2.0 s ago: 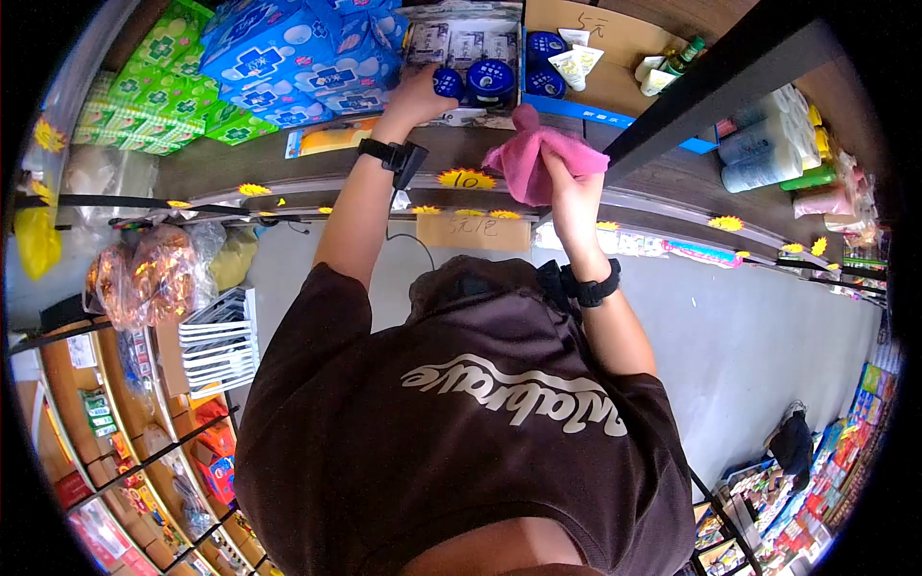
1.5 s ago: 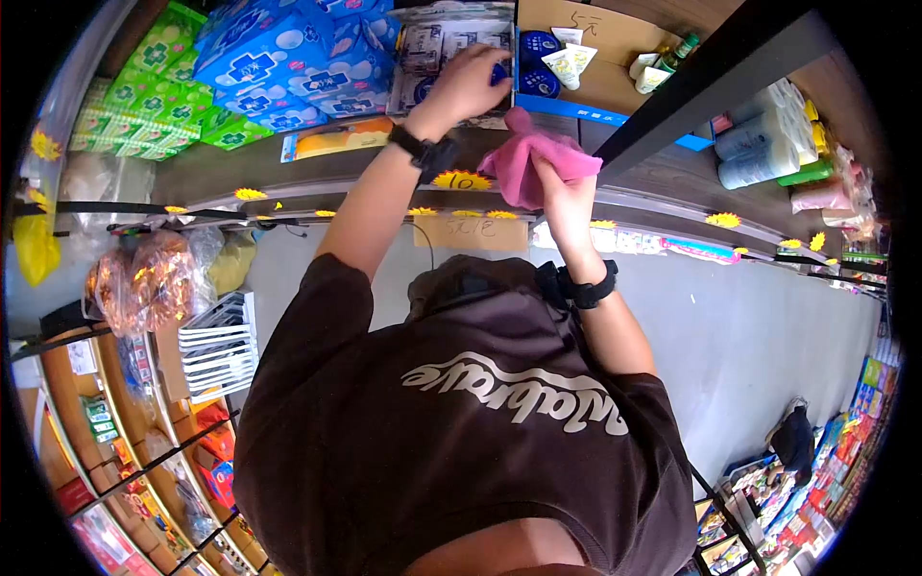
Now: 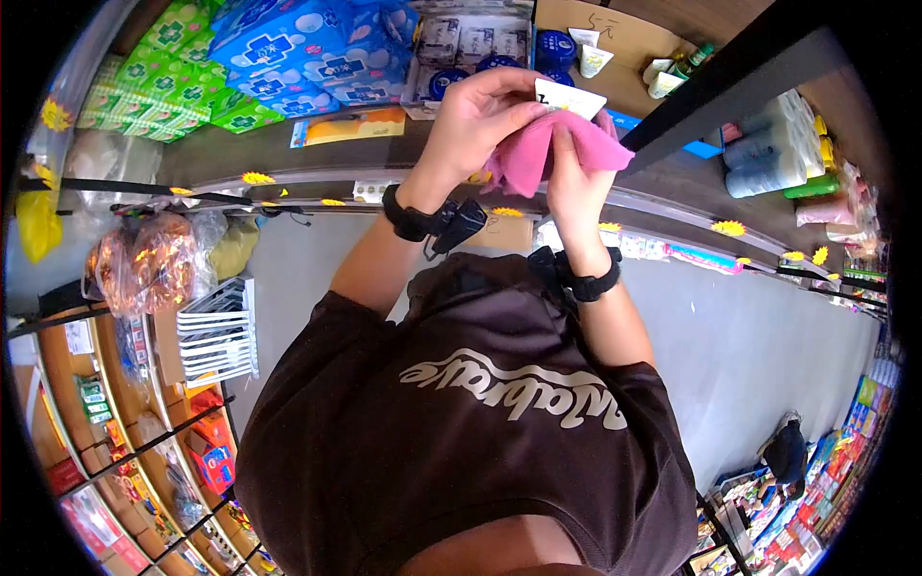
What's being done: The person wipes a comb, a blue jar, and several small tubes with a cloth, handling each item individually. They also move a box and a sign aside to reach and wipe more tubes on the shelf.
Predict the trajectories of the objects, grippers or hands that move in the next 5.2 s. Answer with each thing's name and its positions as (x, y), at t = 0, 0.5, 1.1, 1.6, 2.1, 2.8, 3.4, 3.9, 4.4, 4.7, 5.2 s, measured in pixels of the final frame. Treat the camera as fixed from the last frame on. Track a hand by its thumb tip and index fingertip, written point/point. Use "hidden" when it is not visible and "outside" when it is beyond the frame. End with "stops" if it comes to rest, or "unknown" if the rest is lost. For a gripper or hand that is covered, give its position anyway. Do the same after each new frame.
pink cloth: (555, 148) (564, 142) (575, 145) (537, 158) (561, 145) (574, 149) (573, 148) (577, 130) (544, 131) (553, 137) (543, 171)
white tube with yellow print: (568, 101) (543, 99) (531, 114) (511, 114) (537, 98) (601, 60) (597, 24) (550, 86) (487, 73) (514, 99) (538, 123)
left hand: (538, 107)/(543, 79) (527, 100)/(518, 72) (509, 122)/(533, 100) (509, 106)/(506, 80) (534, 95)/(537, 76) (597, 64)/(594, 57) (597, 18)/(596, 7) (531, 71)/(534, 48) (471, 71)/(463, 59) (490, 90)/(488, 79) (508, 118)/(514, 108)
right hand: (558, 123)/(572, 100) (566, 120)/(572, 105) (526, 134)/(569, 109) (512, 145)/(530, 130) (555, 142)/(567, 143) (575, 147)/(581, 141) (572, 144)/(576, 136) (554, 119)/(582, 97) (517, 196)/(506, 170) (528, 155)/(525, 138) (555, 141)/(544, 134)

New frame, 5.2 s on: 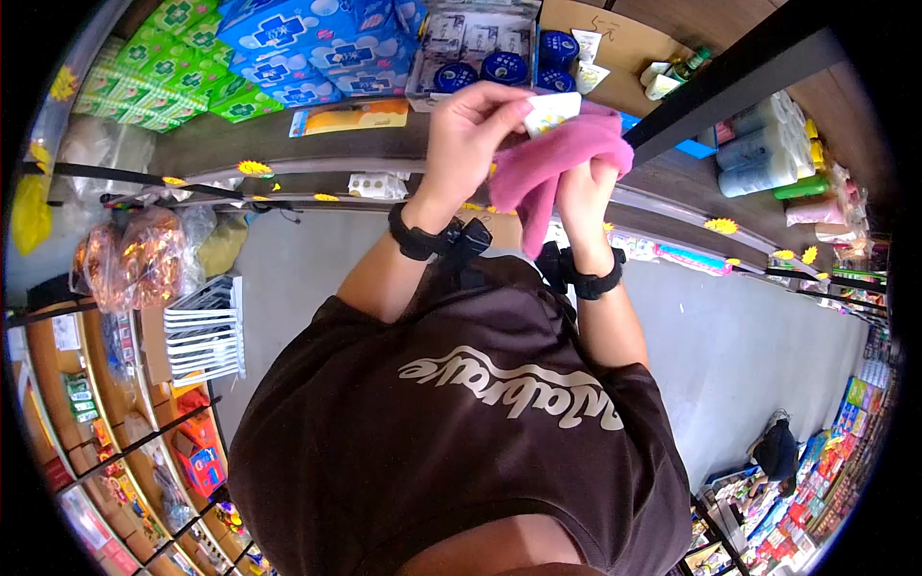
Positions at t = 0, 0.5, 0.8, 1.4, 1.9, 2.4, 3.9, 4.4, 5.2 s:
pink cloth: (555, 158) (582, 151) (578, 152) (556, 149) (544, 138) (552, 128) (571, 131) (582, 138) (591, 139)
white tube with yellow print: (552, 112) (526, 107) (529, 122) (523, 131) (504, 116) (490, 80) (520, 40) hidden hidden
small white tube: (586, 45) (586, 45) (586, 45) (586, 45) (586, 45) (586, 45) (586, 45) (590, 46) (608, 15)
left hand: (526, 105)/(532, 95) (541, 130)/(533, 91) (521, 123)/(540, 112) (518, 146)/(518, 124) (504, 127)/(508, 107) (500, 83)/(497, 57) (521, 23)/(520, 19) (582, 43)/(585, 36) (596, 2)/outside
right hand: (567, 130)/(557, 124) (537, 147)/(552, 123) (543, 139)/(558, 115) (549, 123)/(543, 115) (534, 126)/(536, 119) (521, 133)/(535, 114) (573, 128)/(580, 119) (582, 136)/(586, 129) (587, 138)/(597, 127)

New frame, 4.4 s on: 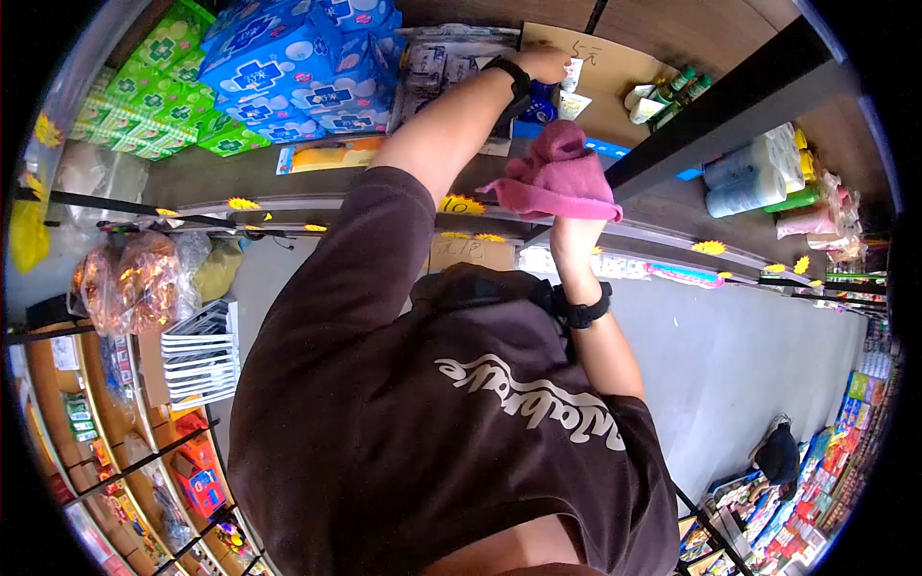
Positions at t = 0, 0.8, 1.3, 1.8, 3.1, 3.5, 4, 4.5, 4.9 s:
pink cloth: (559, 179) (568, 179) (524, 187) (519, 180) (479, 182) (448, 192) (480, 184) (532, 182) (558, 194)
small white tube: (571, 73) (587, 42) (510, 123) (501, 147) (439, 168) (414, 139) (449, 141) (439, 64) (461, 75)
left hand: (563, 70)/(567, 62) (575, 28)/(578, 22) (508, 121)/(509, 106) (493, 155)/(493, 156) (450, 157)/(465, 140) (405, 123)/(441, 101) (450, 142)/(456, 131) (433, 50)/(430, 45) (457, 54)/(457, 51)
right hand: (559, 177)/(564, 168) (564, 178)/(575, 165) (503, 167)/(537, 131) (490, 166)/(511, 134) (460, 160)/(472, 126) (411, 185)/(440, 130) (457, 166)/(475, 136) (523, 169)/(525, 150) (548, 186)/(547, 169)

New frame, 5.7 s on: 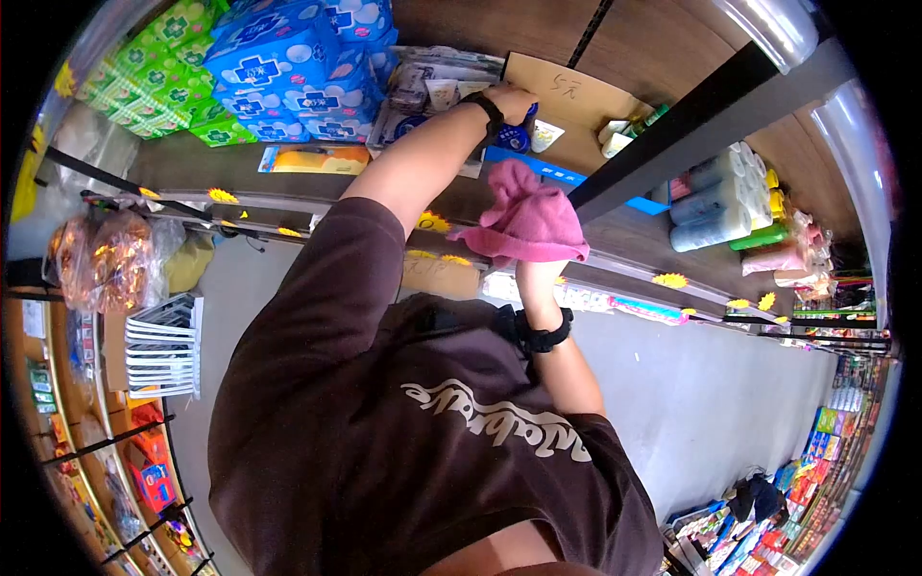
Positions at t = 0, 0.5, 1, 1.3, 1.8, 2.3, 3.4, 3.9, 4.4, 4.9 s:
pink cloth: (524, 219) (528, 224) (539, 205) (511, 202) (520, 216) (436, 204) (456, 202) (496, 206) (495, 190) (521, 196)
round blue jar: (526, 111) (528, 107) (519, 113) (497, 149) (458, 200) (402, 177) (454, 159) (462, 161) (474, 142) (487, 148)
left hand: (518, 106)/(533, 101) (522, 110)/(536, 87) (519, 140)/(519, 61) (497, 193)/(484, 109) (463, 230)/(439, 175) (422, 242)/(387, 164) (453, 207)/(430, 137) (479, 199)/(456, 120) (480, 167)/(452, 100) (486, 177)/(453, 106)
right hand: (516, 212)/(521, 196) (510, 223)/(534, 205) (468, 207)/(515, 172) (465, 175)/(529, 124) (514, 163)/(503, 143) (387, 216)/(426, 147) (439, 199)/(463, 153) (534, 178)/(529, 155) (516, 173)/(509, 162) (497, 174)/(520, 142)

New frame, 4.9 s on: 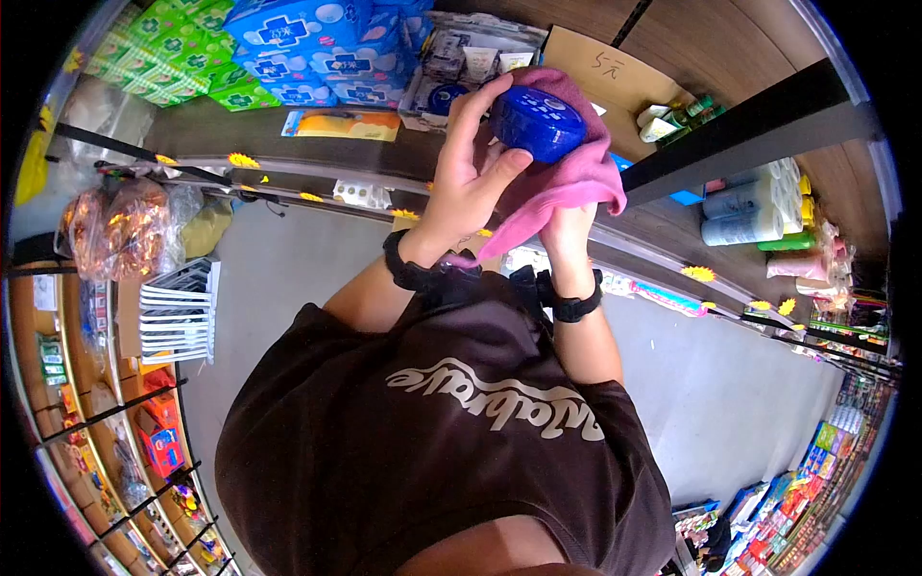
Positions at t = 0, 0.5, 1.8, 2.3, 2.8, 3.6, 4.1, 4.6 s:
pink cloth: (568, 176) (571, 161) (568, 163) (570, 167) (564, 165) (548, 168) (558, 182) (574, 206)
round blue jar: (537, 122) (536, 120) (515, 143) (515, 136) (520, 156) (445, 89) (458, 92) (451, 94)
left hand: (538, 153)/(505, 74) (524, 156)/(503, 82) (482, 117)/(503, 94) (479, 124)/(509, 95) (503, 156)/(520, 116) (453, 92)/(432, 66) (470, 86)/(458, 58) (564, 126)/(568, 116)
right hand: (544, 150)/(568, 119) (555, 148)/(579, 121) (542, 155)/(550, 133) (548, 159)/(554, 130) (569, 150)/(574, 132) (568, 168)/(562, 157) (578, 192)/(561, 176) (581, 211)/(574, 192)

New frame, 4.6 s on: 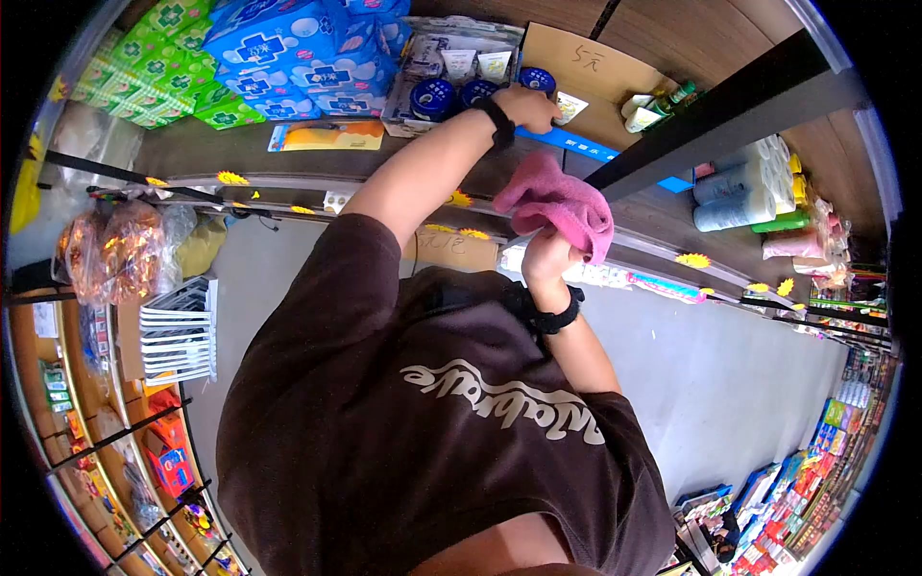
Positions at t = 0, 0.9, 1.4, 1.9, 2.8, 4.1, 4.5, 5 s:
pink cloth: (559, 202) (554, 205) (567, 192) (551, 172) (451, 175) (514, 189) (553, 215) (620, 243)
round blue jar: (536, 115) (535, 107) (573, 82) (507, 144) (386, 163) (475, 171) (533, 222) (598, 248)
left hand: (548, 122)/(551, 112) (546, 122)/(553, 110) (576, 104)/(583, 57) (525, 187)/(526, 117) (444, 196)/(407, 132) (489, 202)/(477, 140) (510, 251)/(503, 160) (553, 256)/(547, 181)
right hand: (566, 207)/(558, 187) (568, 200)/(537, 193) (574, 198)/(557, 188) (505, 180)/(553, 135) (432, 171)/(452, 132) (490, 170)/(500, 132) (565, 191)/(559, 166) (585, 233)/(604, 194)

